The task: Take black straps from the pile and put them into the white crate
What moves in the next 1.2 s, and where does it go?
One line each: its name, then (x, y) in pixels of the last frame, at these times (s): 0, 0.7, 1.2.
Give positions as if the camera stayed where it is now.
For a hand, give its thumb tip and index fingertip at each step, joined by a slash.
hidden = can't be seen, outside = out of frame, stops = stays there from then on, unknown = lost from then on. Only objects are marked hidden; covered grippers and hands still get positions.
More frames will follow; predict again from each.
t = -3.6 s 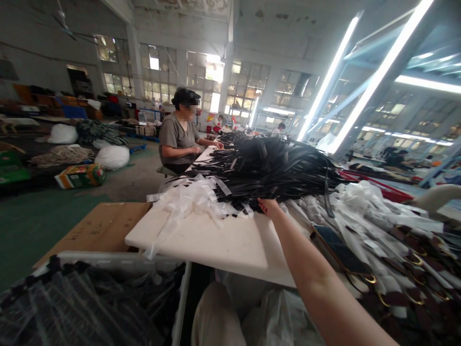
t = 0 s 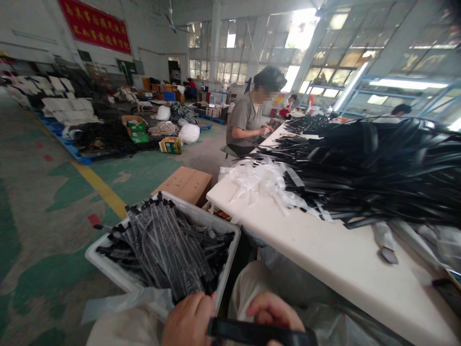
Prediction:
black strap: (249, 333) (247, 323) (243, 327)
translucent plastic sleeve: (130, 303) (157, 311) (175, 317)
left hand: (207, 304)/(208, 321) (210, 312)/(219, 321) (217, 324)/(227, 325)

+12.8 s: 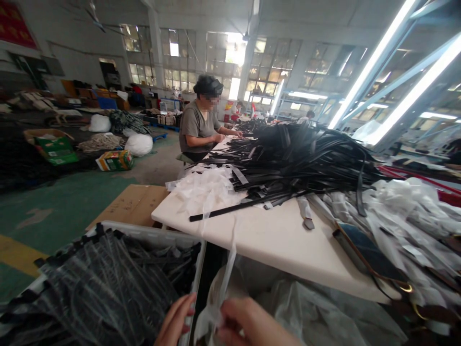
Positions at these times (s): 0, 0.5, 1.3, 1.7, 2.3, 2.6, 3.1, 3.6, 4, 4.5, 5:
black strap: (241, 206) (241, 206) (257, 221) (232, 252) (230, 252) (233, 258) (233, 256) (235, 267) (236, 271) (219, 303) (204, 326)
translucent plastic sleeve: (222, 288) outside outside outside outside outside outside outside outside outside outside
right hand: (222, 333)/(227, 336) outside (229, 234)/(228, 236) (197, 303)/(184, 312) (181, 318)/(184, 321) (191, 320)/(188, 327) (196, 314)/(191, 324) (191, 326)/(188, 335) (188, 338)/(192, 340) (195, 322)/(205, 336) (193, 342)/outside

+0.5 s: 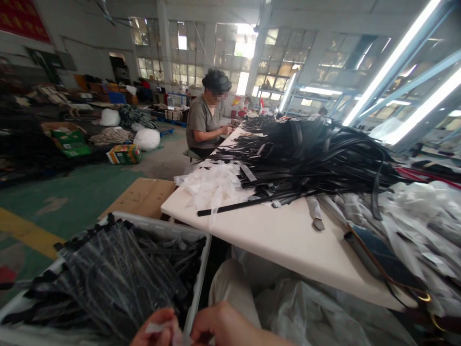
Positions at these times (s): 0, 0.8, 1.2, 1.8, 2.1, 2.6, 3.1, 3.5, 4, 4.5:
black strap: (246, 204) (265, 219) (241, 250) (238, 250) (241, 255) (242, 254) (243, 264) (244, 268) (226, 299) (212, 319)
translucent plastic sleeve: (176, 335) outside outside outside outside outside outside outside outside outside
right hand: outside (237, 230)/(236, 232) (207, 295)/(195, 303) (192, 309)/(194, 311) (201, 311)/(198, 317) (205, 305)/(201, 315) (201, 317)/(197, 325) (198, 327)/(201, 330) (204, 314)/(215, 327) (202, 332)/(204, 339)

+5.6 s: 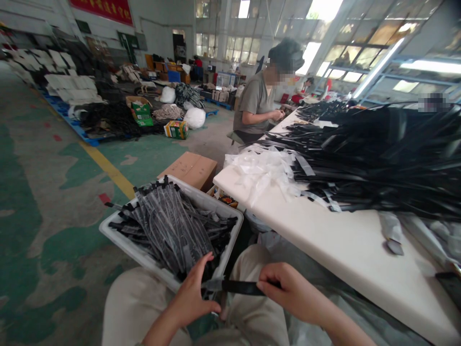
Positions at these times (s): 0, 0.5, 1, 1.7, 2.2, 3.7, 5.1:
black strap: (238, 286) (242, 288) (239, 295) (241, 296) (239, 288) (192, 237) hidden
translucent plastic sleeve: (209, 285) (193, 273) (218, 287) (208, 283) (187, 278) (192, 240) hidden
left hand: (222, 306)/(211, 255) (226, 273)/(224, 283) (225, 275)/(226, 285) (228, 278)/(230, 287) (229, 274)/(229, 283) (168, 226)/(143, 193) unknown
right hand: (261, 286)/(272, 298) (280, 296)/(293, 309) (265, 319)/(271, 325) (266, 308)/(281, 322) (268, 292)/(282, 309) (193, 190)/(196, 193) (266, 227)/(256, 217)

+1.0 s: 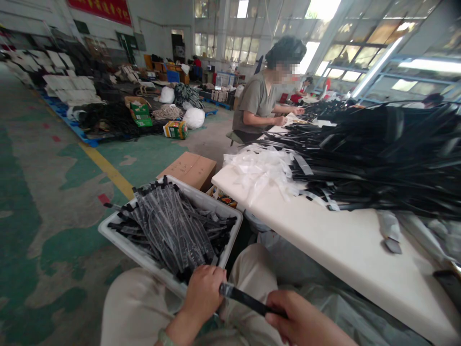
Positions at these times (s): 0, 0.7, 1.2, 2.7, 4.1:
black strap: (238, 295) (239, 295) (237, 288) (189, 237) hidden
translucent plastic sleeve: (216, 286) (206, 283) (185, 278) (189, 240) hidden
left hand: (223, 275)/(225, 285) (227, 278)/(228, 287) (228, 274)/(227, 283) (165, 226)/(140, 194) unknown
right hand: (263, 318)/(269, 325) (264, 307)/(278, 321) (266, 292)/(279, 308) (190, 189)/(194, 193) (264, 227)/(254, 216)

